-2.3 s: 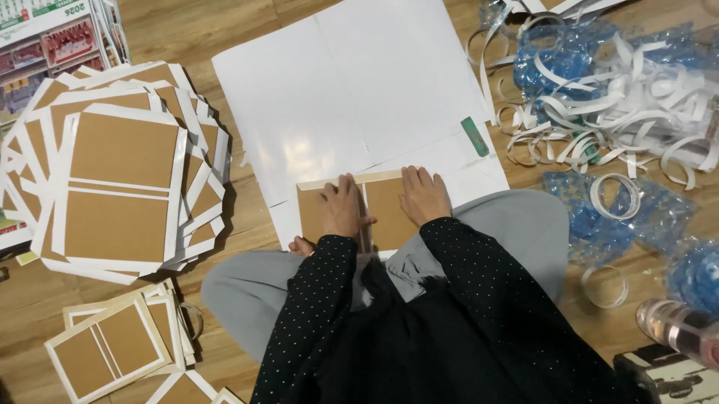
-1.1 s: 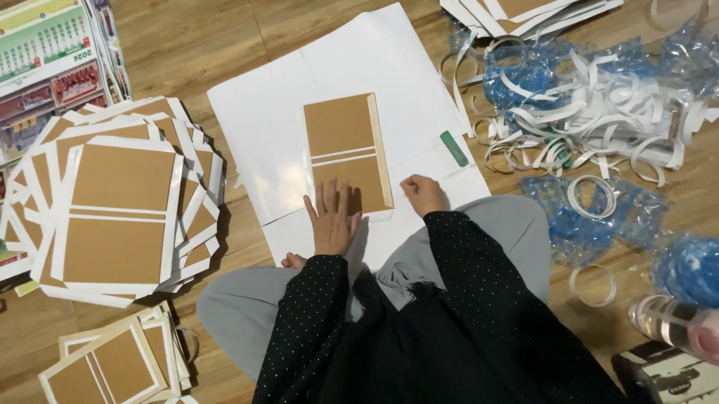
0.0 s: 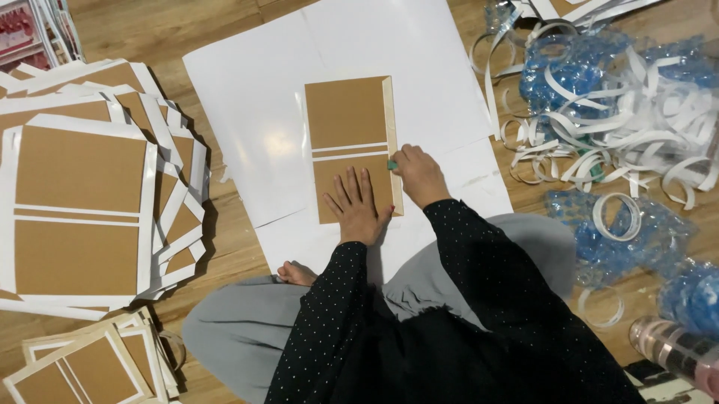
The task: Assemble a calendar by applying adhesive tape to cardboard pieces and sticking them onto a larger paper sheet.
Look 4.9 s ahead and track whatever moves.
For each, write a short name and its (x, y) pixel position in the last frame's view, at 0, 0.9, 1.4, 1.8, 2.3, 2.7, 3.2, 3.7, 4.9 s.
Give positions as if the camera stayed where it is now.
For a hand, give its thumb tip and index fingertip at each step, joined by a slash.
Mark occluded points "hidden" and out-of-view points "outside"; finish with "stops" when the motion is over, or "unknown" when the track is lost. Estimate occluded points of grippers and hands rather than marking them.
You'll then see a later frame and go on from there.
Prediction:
brown cardboard panel with white paper edges: (352, 151) (351, 152) (347, 158) (350, 160) (326, 186) (347, 186) (341, 189) (338, 189) (329, 181)
small green rectangular tool: (393, 165) (396, 169) (435, 201) (458, 193) stops
left hand: (393, 206)/(365, 170) (388, 208)/(364, 171) (353, 213)/(327, 187) (364, 227)/(331, 202) (362, 202)/(387, 144) (331, 148)/(313, 140) (321, 199)/(290, 179) (390, 232)/(377, 190) (388, 229)/(369, 186)
right hand: (392, 169)/(397, 164) (395, 175)/(398, 165) (433, 203)/(432, 190) (404, 205)/(409, 199) (388, 210)/(389, 198) (424, 177)/(437, 155) (383, 208)/(391, 197) (390, 214)/(397, 205) (399, 221)/(401, 218)

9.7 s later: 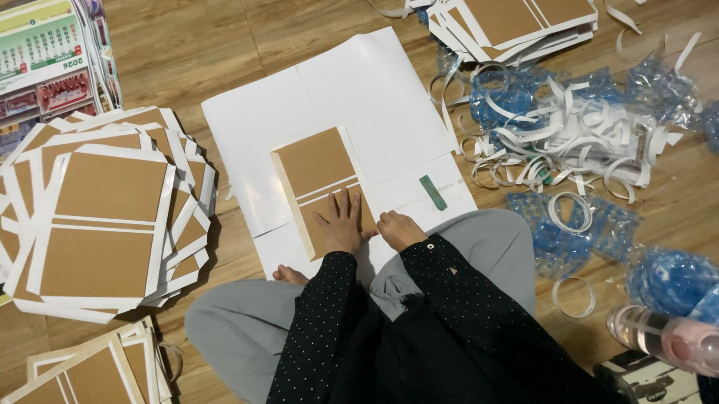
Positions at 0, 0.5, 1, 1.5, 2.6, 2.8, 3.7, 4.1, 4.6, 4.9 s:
brown cardboard panel with white paper edges: (326, 192) (327, 191) (327, 191) (326, 191) (326, 193) (324, 194) (321, 209) (319, 211) (343, 227) (346, 226)
left hand: (377, 232)/(358, 195) (377, 230)/(358, 194) (377, 231)/(358, 195) (376, 232)/(358, 195) (380, 230)/(359, 194) (380, 228)/(358, 194) (342, 245)/(311, 205) (339, 242)/(310, 221) (360, 253)/(341, 240) (305, 215)/(291, 203)
right hand: (386, 226)/(387, 230) (386, 228)/(387, 233) (386, 226)/(387, 230) (380, 221)/(382, 225) (385, 214)/(386, 216) (384, 219)/(386, 221) (399, 214)/(404, 224) (385, 218)/(386, 220) (399, 202)/(399, 192) (397, 208)/(400, 191)

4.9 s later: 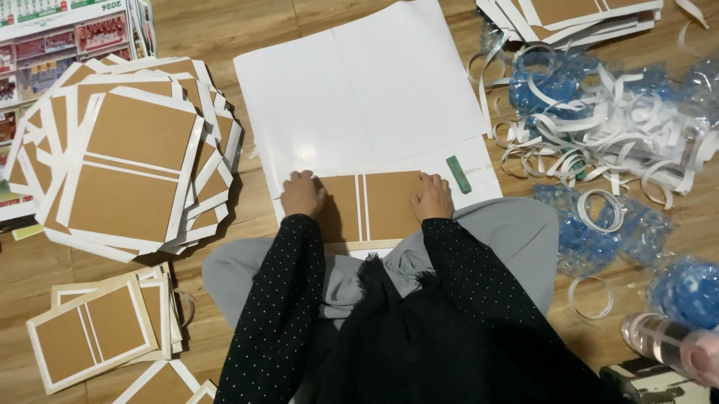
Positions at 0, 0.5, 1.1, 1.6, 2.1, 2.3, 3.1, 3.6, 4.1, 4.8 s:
brown cardboard panel with white paper edges: (363, 208) (371, 213) (372, 210) (372, 209) (373, 211) (374, 212) (374, 214) (379, 219) (379, 214) (379, 212)
white tape backing strip: hidden hidden hidden hidden hidden (359, 175) (477, 133) (481, 153) hidden hidden
left hand: (324, 193)/(310, 179) (312, 195)/(305, 194) (314, 193)/(308, 190) (314, 192)/(311, 189) (312, 194)/(310, 191) (313, 192)/(311, 189) (313, 195)/(306, 195) (325, 199)/(324, 182) (360, 195)/(363, 176) (359, 194)/(368, 181)
right hand: (417, 196)/(422, 178) (420, 190)/(425, 175) (313, 184)/(313, 186) (309, 183)/(313, 184) (308, 184)/(311, 186) (310, 183)/(315, 184) (514, 106)/(501, 98) (478, 160)/(475, 144) (405, 193)/(398, 166) (404, 190)/(392, 175)

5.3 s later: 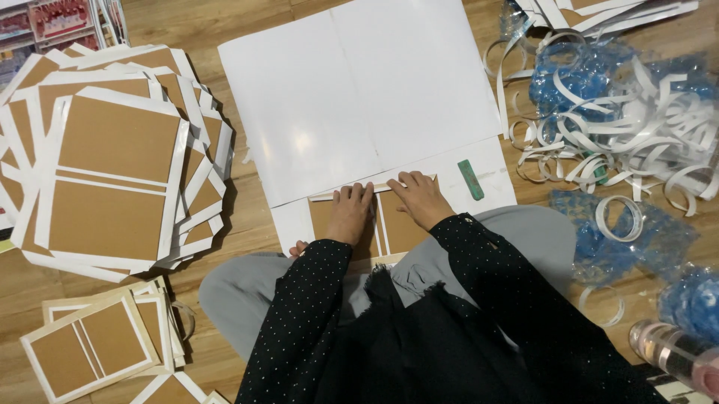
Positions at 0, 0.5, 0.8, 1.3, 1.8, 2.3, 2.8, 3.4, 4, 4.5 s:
brown cardboard panel with white paper edges: (377, 224) (377, 222) (374, 216) (370, 216) (369, 220) (369, 221) (368, 220) (373, 213) (385, 205) (361, 135)
left hand: (367, 210)/(370, 187) (367, 212)/(368, 186) (356, 199)/(364, 181) (362, 209)/(338, 183) (360, 219)/(313, 202) (356, 223)/(316, 186) (354, 221)/(324, 185) (359, 219)/(311, 190) (376, 211)/(324, 182) (390, 184)/(368, 149)
right hand: (398, 206)/(389, 184) (396, 208)/(390, 184) (395, 206)/(400, 176) (394, 209)/(410, 172) (394, 211)/(418, 172) (394, 215)/(426, 176) (394, 214)/(424, 177) (374, 212)/(381, 180) (426, 163)/(433, 155) (434, 160)/(424, 156)

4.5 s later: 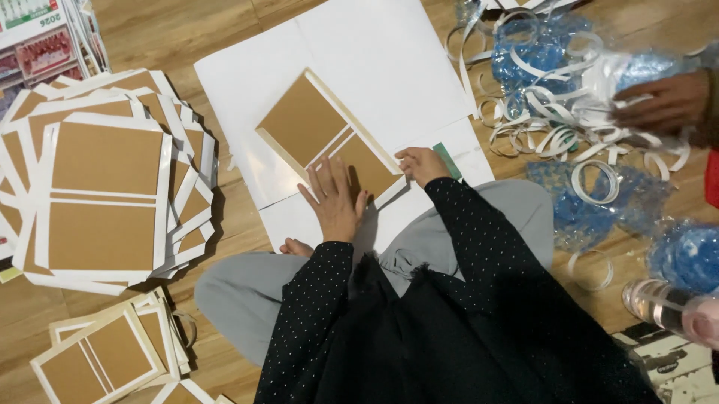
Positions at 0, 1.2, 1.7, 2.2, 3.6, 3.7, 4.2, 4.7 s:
brown cardboard panel with white paper edges: (333, 146) (344, 142) (340, 133) (345, 132) (350, 132) (352, 131) (345, 128) (343, 127)
small green rectangular tool: (447, 160) (355, 73) (393, 186) (461, 124) stops
white tape backing strip: hidden hidden hidden hidden (356, 204) (369, 194) hidden hidden
left hand: (365, 190)/(338, 158) (369, 201)/(347, 153) (361, 190)/(345, 145) (333, 188)/(322, 186) (346, 187)/(349, 197) (343, 185)/(342, 188) (337, 182)/(338, 190) (356, 199)/(342, 162)
right hand: (407, 163)/(398, 159) (368, 79)/(370, 76) (410, 191)/(406, 185) (400, 170)/(404, 167) (354, 209)/(362, 204) (364, 203)/(370, 201) (445, 140)/(467, 116) (379, 178)/(376, 178)

